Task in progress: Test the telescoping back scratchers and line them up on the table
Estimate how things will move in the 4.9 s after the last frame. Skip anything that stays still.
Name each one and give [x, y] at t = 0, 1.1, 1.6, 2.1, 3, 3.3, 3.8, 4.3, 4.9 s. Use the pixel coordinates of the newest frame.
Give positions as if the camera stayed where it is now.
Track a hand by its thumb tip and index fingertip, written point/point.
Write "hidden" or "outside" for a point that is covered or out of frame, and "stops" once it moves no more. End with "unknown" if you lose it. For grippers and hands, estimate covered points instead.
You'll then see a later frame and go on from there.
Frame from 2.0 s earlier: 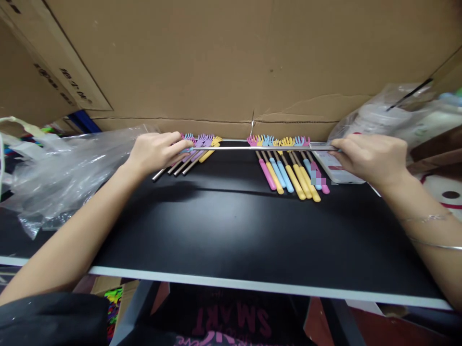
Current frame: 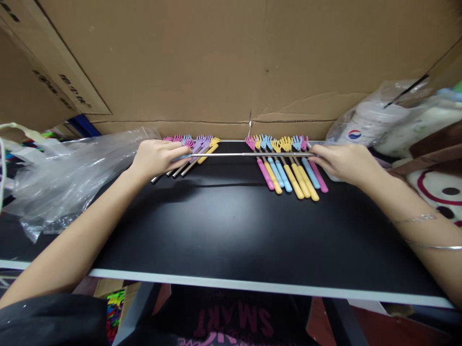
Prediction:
blue telescoping back scratcher: [256, 155] [264, 191] [265, 174] [262, 150] [267, 183] [265, 194] [250, 184] [249, 195] [246, 202]
left hand: [190, 158]/[187, 155] [240, 193]/[234, 189] [226, 181]/[223, 173] [187, 154]/[184, 149] [233, 186]/[225, 183] [242, 197]/[237, 191] [221, 175]/[224, 170] [223, 182]/[229, 175] [217, 175]/[227, 169]
right hand: [308, 160]/[314, 157] [267, 192]/[273, 191] [280, 175]/[290, 175] [320, 152]/[329, 147] [275, 182]/[284, 183] [263, 193]/[271, 193] [270, 195]/[257, 185] [272, 225]/[253, 206] [281, 241]/[252, 216]

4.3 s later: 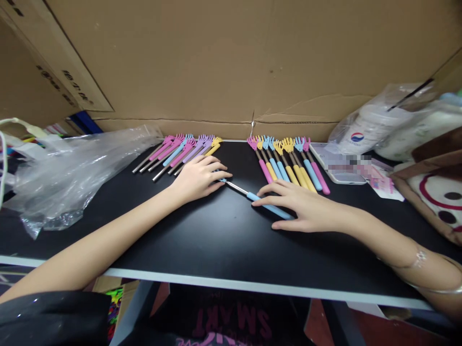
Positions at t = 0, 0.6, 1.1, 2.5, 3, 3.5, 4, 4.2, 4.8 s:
blue telescoping back scratcher: [251, 196] [247, 202] [244, 205] [254, 165] stops
yellow claw with metal rod: [204, 153] [204, 153] [204, 153] [204, 153] [206, 157] [233, 196] [241, 207] [240, 210] [235, 204]
yellow handle grip: [211, 152] [211, 152] [211, 152] [211, 152] [215, 156] [239, 183] [249, 195] [249, 191] [256, 197]
left hand: [225, 182]/[231, 175] [219, 175]/[229, 169] [224, 182]/[232, 170] [202, 165]/[205, 154] [211, 169]/[214, 162] [235, 195]/[242, 191] [244, 211]/[248, 204] [244, 211]/[242, 203] [242, 209]/[239, 199]
right hand: [273, 226]/[255, 207] [282, 243]/[253, 217] [271, 248]/[245, 222] [262, 190]/[254, 172] [264, 189]/[258, 178] [263, 190]/[254, 185] [258, 201]/[250, 193] [258, 202]/[256, 201] [260, 199]/[253, 194]

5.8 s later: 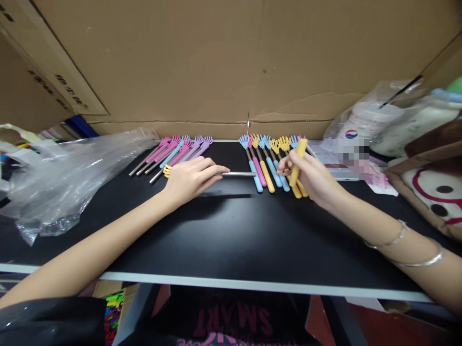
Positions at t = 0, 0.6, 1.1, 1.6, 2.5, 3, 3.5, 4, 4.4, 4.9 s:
yellow handle grip: [297, 162] [278, 168] [276, 171] [276, 173] [276, 175] [275, 183] [276, 177] [276, 177] [275, 180] [275, 184]
right hand: [289, 151]/[289, 163] [272, 173]/[269, 169] [269, 175]/[264, 170] [271, 175]/[267, 169] [270, 178]/[265, 175] [266, 182]/[265, 189] [270, 179]/[269, 175] [269, 180]/[270, 173] [269, 182]/[266, 180] [266, 184]/[263, 188]

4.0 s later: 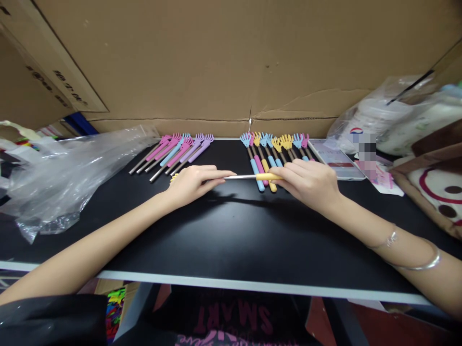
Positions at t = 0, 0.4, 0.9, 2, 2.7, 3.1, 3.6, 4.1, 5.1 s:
yellow claw with metal rod: [219, 178] [216, 175] [216, 176] [213, 167] [216, 174] [218, 177] [217, 175] [221, 177] [224, 180]
left hand: [224, 180]/[232, 173] [222, 178]/[234, 171] [221, 177]/[234, 172] [214, 170]/[212, 166] [219, 178]/[207, 176] [221, 180]/[212, 179] [218, 177]/[215, 171] [222, 180]/[224, 172] [224, 183]/[228, 176]
right hand: [271, 179]/[272, 172] [271, 181]/[268, 179] [268, 183]/[265, 187] [277, 176]/[281, 172] [275, 178]/[284, 178] [274, 179]/[281, 175] [273, 179]/[276, 187] [270, 182]/[277, 183] [270, 185]/[279, 183]

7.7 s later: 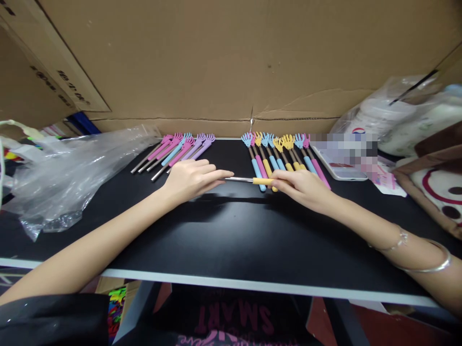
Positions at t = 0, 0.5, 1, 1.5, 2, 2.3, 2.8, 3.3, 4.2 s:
yellow claw with metal rod: [226, 178] [223, 171] [223, 173] [225, 179] [228, 180] [230, 185] [229, 184] [230, 187] [234, 192]
yellow handle grip: [276, 183] [280, 172] [280, 175] [279, 183] [279, 180] [279, 181] [277, 185] [277, 190] [278, 190]
left hand: [225, 180]/[230, 172] [220, 172]/[222, 166] [219, 174]/[225, 168] [219, 177]/[227, 173] [225, 182]/[227, 178] [228, 188]/[230, 186] [225, 183]/[229, 178] [226, 186]/[231, 180] [233, 195]/[235, 196]
right hand: [270, 183]/[271, 188] [274, 176]/[280, 172] [276, 178]/[276, 177] [270, 183]/[271, 187] [272, 183]/[275, 179] [271, 184]/[277, 178] [267, 190]/[272, 185] [265, 194]/[277, 191] [270, 191]/[277, 186]

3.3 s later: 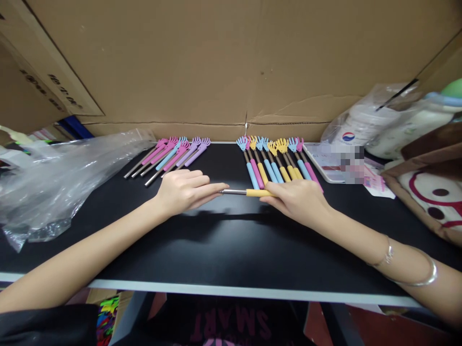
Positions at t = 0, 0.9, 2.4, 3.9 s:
yellow claw with metal rod: [224, 191] [229, 196] [226, 191] [226, 176]
yellow handle grip: [271, 193] [272, 194] [269, 196] [271, 178]
left hand: [220, 190]/[225, 184] [227, 199]/[229, 200] [224, 190]/[229, 184] [217, 175]/[214, 174]
right hand: [259, 198]/[271, 194] [264, 195]/[271, 189] [261, 194]/[259, 199] [266, 179]/[274, 178]

